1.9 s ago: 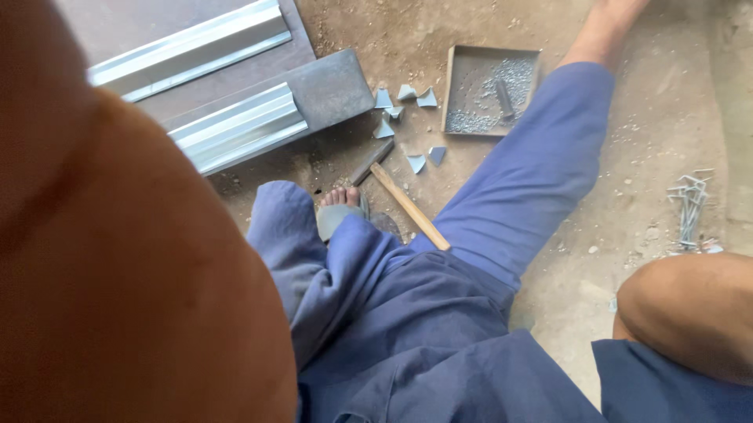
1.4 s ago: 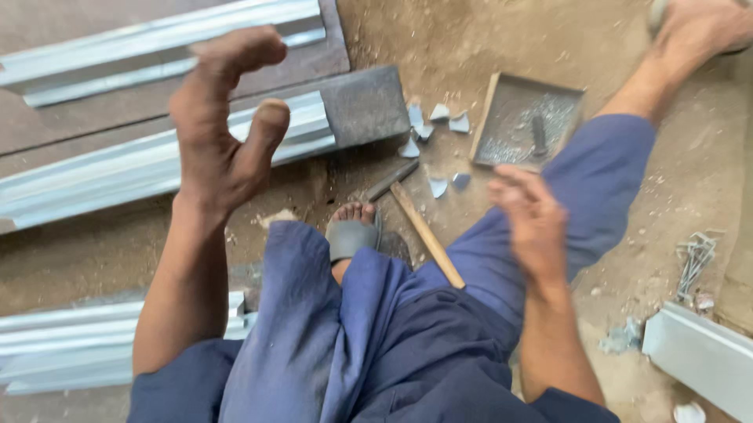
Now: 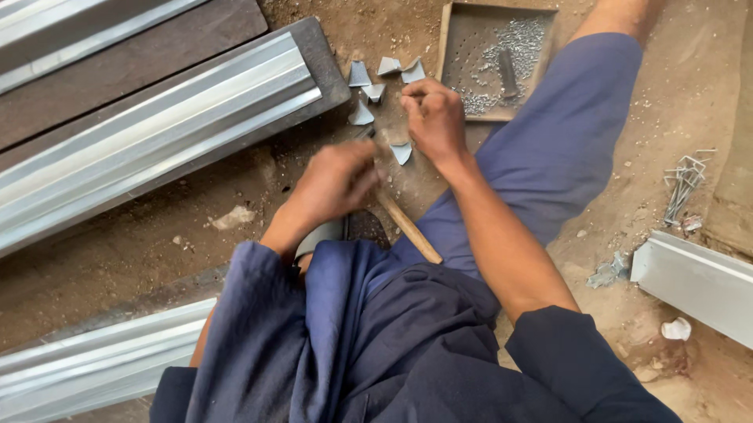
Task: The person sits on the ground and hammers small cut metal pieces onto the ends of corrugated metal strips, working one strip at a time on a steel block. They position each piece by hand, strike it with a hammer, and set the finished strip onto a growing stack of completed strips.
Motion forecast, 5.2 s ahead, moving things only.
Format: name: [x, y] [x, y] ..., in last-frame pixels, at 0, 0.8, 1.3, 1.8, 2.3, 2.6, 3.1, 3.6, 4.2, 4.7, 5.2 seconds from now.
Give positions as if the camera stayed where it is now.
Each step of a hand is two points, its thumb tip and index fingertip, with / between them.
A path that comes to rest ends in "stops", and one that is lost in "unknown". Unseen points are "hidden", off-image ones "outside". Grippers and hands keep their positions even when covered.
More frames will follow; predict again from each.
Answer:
wooden-handled hammer: [398, 216] [398, 216] [398, 216] [367, 211] [362, 175] [344, 180] [376, 191] [355, 257] stops
corrugated metal strip: [147, 147] [161, 165] [114, 170] [114, 170] [114, 170] [114, 170] [114, 170] [114, 170] [114, 170] [114, 170] [121, 183]
small cut metal piece: [374, 93] [416, 129] [350, 179] [304, 141] [295, 135] [298, 136] [297, 133] [359, 204] [365, 206] [388, 190] [362, 141]
left hand: [377, 174]/[380, 153] [296, 121]/[277, 100] [370, 183]/[353, 139] [341, 125]/[322, 97] [339, 121]/[322, 93] [339, 117]/[324, 90] [336, 115]/[318, 90] [366, 193]/[366, 182] [373, 195]/[372, 197] [367, 187]/[356, 163] [244, 125]/[222, 113]
right hand: [405, 98]/[405, 94] [441, 118]/[436, 116] [382, 161]/[383, 155] [361, 201]/[375, 204] [407, 179]/[412, 200] [402, 166]/[407, 192] [402, 189]/[417, 213] [365, 211]/[370, 174] [378, 205]/[375, 188] [392, 187]/[396, 172] [368, 138]/[366, 103]

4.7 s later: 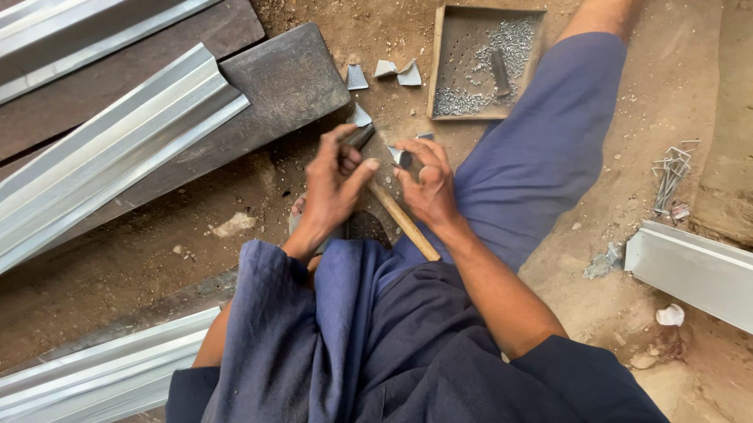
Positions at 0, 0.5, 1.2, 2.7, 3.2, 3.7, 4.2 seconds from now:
wooden-handled hammer: [391, 206] [391, 206] [391, 206] [373, 194] [472, 59] [436, 76] [417, 95]
corrugated metal strip: [112, 157] [111, 167] [157, 157] [153, 148] [166, 128] [157, 136] [153, 135]
small cut metal piece: [400, 156] [379, 87] [350, 77] hidden hidden hidden hidden
left hand: [372, 165]/[360, 140] [242, 101]/[219, 86] [306, 98]/[283, 69] [331, 77]/[323, 11] [336, 54]/[329, 11] [322, 63]/[324, 18] [321, 71]/[319, 23]
right hand: [396, 168]/[401, 151] [373, 110]/[371, 71] [343, 77]/[359, 94] [362, 206]/[376, 201] [449, 97]/[433, 132] [422, 104]/[417, 143] [403, 116]/[407, 148]

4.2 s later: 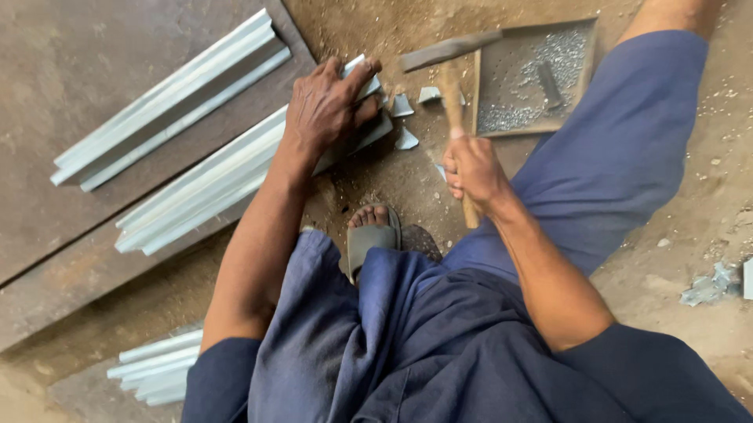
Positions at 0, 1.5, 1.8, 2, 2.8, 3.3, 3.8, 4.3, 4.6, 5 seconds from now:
wooden-handled hammer: [455, 118] [439, 203] [439, 203] [439, 203] [439, 203] [439, 203] [444, 200] [455, 135] [452, 123] [428, 111]
corrugated metal strip: [247, 165] [248, 172] [266, 150] [244, 154] [230, 159] [230, 151] [229, 161] [233, 157] stops
left hand: [374, 101]/[371, 60] [392, 102]/[391, 81] [385, 102]/[378, 79] [370, 74]/[363, 60] [386, 58]/[398, 59] [376, 40]/[391, 50] [384, 48]/[397, 67] [388, 34]/[400, 40] stops
right hand: [450, 134]/[455, 163] [496, 110]/[491, 109] [511, 95]/[512, 116] [513, 87]/[511, 102] [400, 109]/[397, 100] [380, 83]/[383, 69] [437, 219]/[463, 227] [450, 154]/[449, 171] [449, 150]/[449, 169] [442, 151]/[448, 170]

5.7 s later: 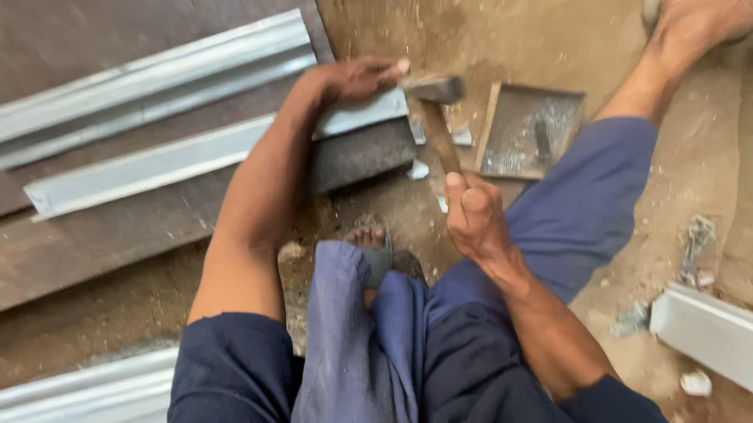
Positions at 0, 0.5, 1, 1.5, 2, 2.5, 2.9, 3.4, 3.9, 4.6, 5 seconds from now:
wooden-handled hammer: [442, 141] [435, 142] [493, 185] [444, 141] [444, 158] [518, 186] [493, 161] [489, 214] [477, 210] [482, 202] [487, 161]
corrugated metal strip: [218, 150] [215, 150] [217, 150] [217, 146] [218, 149] [219, 145] [215, 144] [214, 143] [215, 189] [271, 207] [278, 204]
left hand: [407, 71]/[406, 72] [410, 69]/[406, 74] [409, 65]/[406, 75] [408, 68]/[406, 76] [407, 67]/[406, 84] [407, 64]/[408, 86] [408, 64]/[404, 76] [382, 134]/[381, 88] [350, 140]/[367, 102] [370, 157]/[401, 135] [362, 161]/[402, 140]
right hand: [453, 186]/[450, 200] [451, 187]/[446, 199] [463, 194]/[453, 203] [452, 184]/[449, 203] [454, 185]/[453, 200] [505, 207]/[480, 209] [468, 178]/[461, 190] [479, 235]/[475, 258] [460, 232]/[459, 252] [471, 210]/[467, 236] [474, 168]/[471, 194]

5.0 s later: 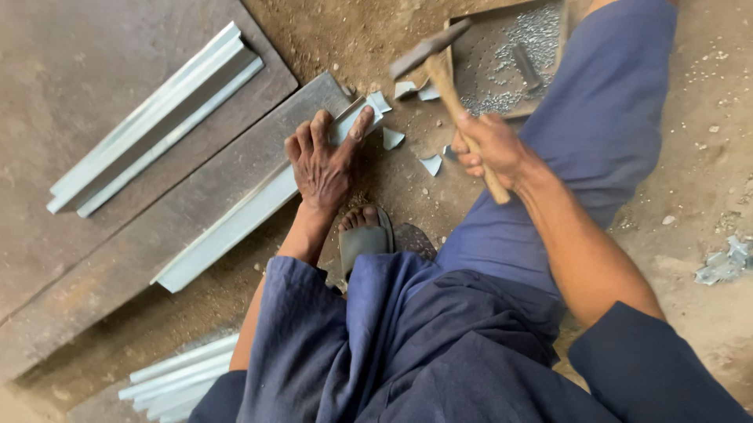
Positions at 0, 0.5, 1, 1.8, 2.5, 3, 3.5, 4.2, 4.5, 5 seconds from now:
wooden-handled hammer: [454, 106] [444, 120] [448, 147] [444, 145] [434, 144] [413, 204] [413, 211] stops
corrugated metal strip: [266, 200] [265, 200] [264, 200] [262, 201] [257, 208] [255, 211] [256, 215] [254, 214] [264, 227] [262, 225]
left hand: [339, 141]/[366, 110] [347, 145]/[365, 116] [350, 142]/[362, 116] [354, 142]/[361, 119] [350, 144]/[358, 122] [359, 139]/[362, 122] [359, 143]/[366, 121] [362, 147]/[371, 122] [377, 173]/[387, 149] [376, 167]/[385, 143]
right hand: [457, 116]/[462, 145] [449, 127]/[462, 154] [453, 151]/[463, 181] [456, 156]/[464, 182] [442, 153]/[457, 182] [411, 202]/[431, 203] [474, 99]/[475, 105] [424, 115]/[425, 110] [390, 114]/[387, 108] [385, 120]/[380, 114]

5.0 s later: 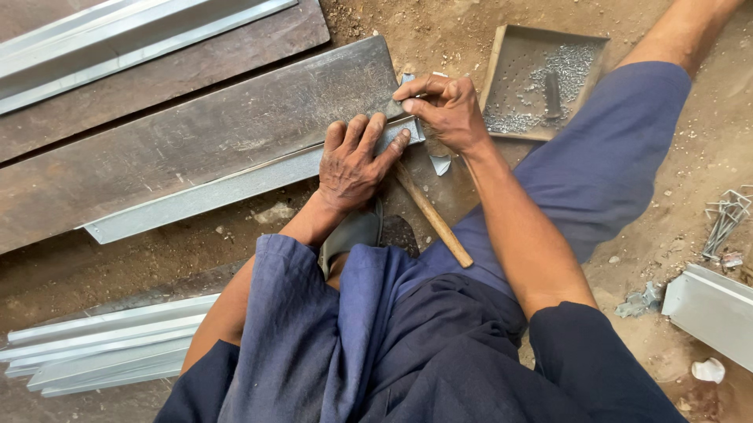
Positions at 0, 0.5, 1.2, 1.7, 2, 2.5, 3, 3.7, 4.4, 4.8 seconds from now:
wooden-handled hammer: [425, 208] [425, 208] [425, 208] [448, 174] [439, 149] [470, 181] [455, 154] [446, 149] [497, 170] [476, 165]
corrugated metal strip: [251, 181] [243, 169] [242, 168] [237, 166] [233, 169] [233, 168] [237, 166] [234, 166] [233, 165] [236, 173]
left hand: [389, 150]/[406, 128] [381, 125]/[394, 100] [399, 122]/[401, 80] [398, 118]/[407, 76] [401, 115]/[412, 68] [407, 116]/[413, 66] [402, 118]/[411, 68] [402, 113]/[409, 67] [398, 97]/[403, 58] [359, 117]/[373, 88]
right hand: [406, 105]/[402, 97] [403, 100]/[405, 84] [410, 112]/[427, 94] [452, 200]/[455, 222] [458, 180]/[459, 205] [464, 185]/[461, 204] [459, 178]/[456, 200] [463, 171]/[458, 189] [494, 190]/[484, 213] [478, 185]/[469, 214]

